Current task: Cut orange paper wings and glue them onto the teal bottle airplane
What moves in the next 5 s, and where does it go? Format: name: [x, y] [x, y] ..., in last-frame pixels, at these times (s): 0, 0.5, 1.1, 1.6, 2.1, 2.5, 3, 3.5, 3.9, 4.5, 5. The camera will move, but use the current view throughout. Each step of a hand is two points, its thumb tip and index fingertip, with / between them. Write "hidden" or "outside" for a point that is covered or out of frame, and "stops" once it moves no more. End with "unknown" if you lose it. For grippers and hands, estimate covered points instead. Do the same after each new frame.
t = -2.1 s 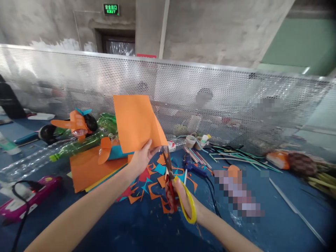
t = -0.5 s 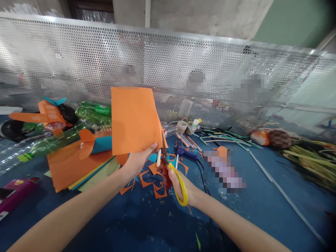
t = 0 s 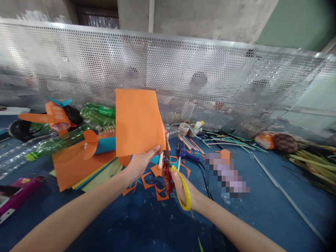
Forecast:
large orange paper sheet: [139, 122] [139, 123] [138, 124] [138, 124] [138, 124] [138, 125] [138, 125] [143, 128] stops
left hand: [159, 146]/[158, 138] [159, 146]/[158, 138] [160, 147]/[158, 139] [160, 147]/[158, 138] [160, 147]/[158, 137] [160, 148]/[157, 137] [159, 147]/[158, 139] [162, 151]/[162, 147] [163, 152]/[164, 153] stops

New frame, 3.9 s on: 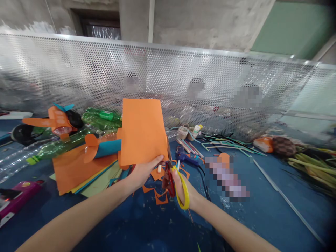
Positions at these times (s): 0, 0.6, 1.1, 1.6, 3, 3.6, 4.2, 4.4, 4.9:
large orange paper sheet: [143, 132] [145, 132] [145, 133] [145, 132] [142, 142] [142, 147] stops
left hand: [162, 156]/[163, 156] [164, 157]/[163, 156] [164, 157]/[163, 156] [164, 157]/[163, 154] [152, 171]/[156, 175] [153, 173]/[156, 182] [153, 174]/[157, 185] stops
right hand: [172, 169]/[165, 184] [173, 168]/[169, 184] [173, 169]/[169, 182] [171, 169]/[171, 182] [169, 173]/[163, 187] [168, 174]/[166, 190] [170, 172]/[170, 192] stops

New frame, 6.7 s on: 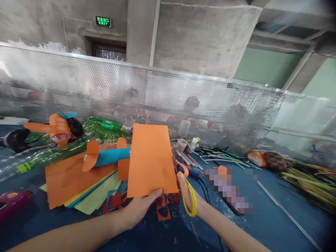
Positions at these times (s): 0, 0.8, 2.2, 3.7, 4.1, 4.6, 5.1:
large orange paper sheet: [151, 160] [153, 158] [154, 160] [155, 161] [155, 162] [159, 164] [160, 164]
scissors with yellow and red handles: [182, 183] [182, 183] [182, 182] [184, 182] [183, 181] [188, 177] [189, 179]
left hand: [161, 188]/[164, 204] [161, 188]/[164, 201] [162, 191]/[167, 202] [165, 191]/[166, 213] [163, 191]/[166, 211] [166, 196]/[167, 218] [167, 199]/[170, 221]
right hand: [177, 171]/[162, 174] [179, 171]/[163, 180] [178, 172]/[164, 181] [178, 172]/[173, 189] [178, 172]/[163, 177] [183, 165]/[166, 168] [183, 168]/[170, 168]

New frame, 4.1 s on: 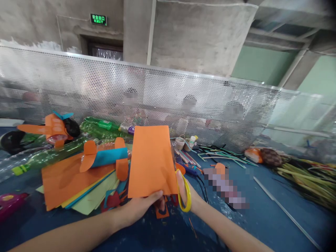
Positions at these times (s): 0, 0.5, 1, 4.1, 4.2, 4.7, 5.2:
large orange paper sheet: [152, 161] [156, 163] [158, 163] [150, 177] [152, 178] [154, 175] [155, 172]
scissors with yellow and red handles: [181, 179] [185, 175] [187, 176] [183, 174] [183, 174] [182, 173] [185, 172]
left hand: [161, 189]/[164, 209] [164, 194]/[165, 215] [165, 197]/[168, 219] [146, 158]/[151, 159] [146, 158]/[151, 158] [147, 157]/[151, 159] [147, 156]/[152, 156]
right hand: [175, 170]/[161, 175] [180, 163]/[163, 167] [181, 166]/[168, 167] [179, 169]/[174, 185] [179, 169]/[176, 185] [178, 168]/[169, 179] [180, 167]/[180, 180]

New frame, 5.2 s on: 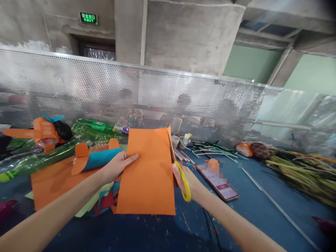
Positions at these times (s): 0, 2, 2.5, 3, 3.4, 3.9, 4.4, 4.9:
large orange paper sheet: [148, 171] [150, 175] [150, 176] [139, 165] [128, 154] [128, 155] [124, 156] [124, 156]
scissors with yellow and red handles: [177, 169] hidden hidden [171, 169] [154, 198] [154, 207] stops
orange paper strip: hidden [178, 149] [177, 150] [197, 160] [194, 176] [199, 175] [140, 176] [139, 190]
left hand: [140, 155]/[145, 155] [143, 161]/[148, 159] [143, 163]/[148, 162] [134, 156]/[138, 153] [123, 153]/[119, 135] [138, 161]/[141, 153] [147, 167]/[151, 165] [145, 170]/[151, 175]

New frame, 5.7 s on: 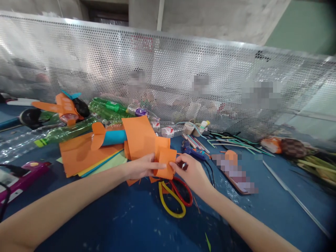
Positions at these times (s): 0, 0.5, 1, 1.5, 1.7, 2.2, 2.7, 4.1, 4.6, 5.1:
orange paper strip: [164, 160] [168, 164] [173, 154] [170, 151] [170, 151] [171, 150] [170, 151] [168, 155] [170, 156] [170, 152]
left hand: [167, 167]/[173, 159] [168, 179]/[177, 174] [166, 164]/[168, 161] [161, 152]/[158, 156] [160, 153]/[156, 157] [156, 146]/[158, 147] [157, 145]/[158, 148] unknown
right hand: [172, 163]/[176, 167] [175, 158]/[177, 150] [182, 150]/[184, 151] [180, 152]/[181, 150] [181, 150]/[181, 151] [182, 150]/[182, 152] [182, 150]/[183, 153] [179, 153]/[180, 155] [182, 151]/[182, 151] [176, 156]/[175, 158]

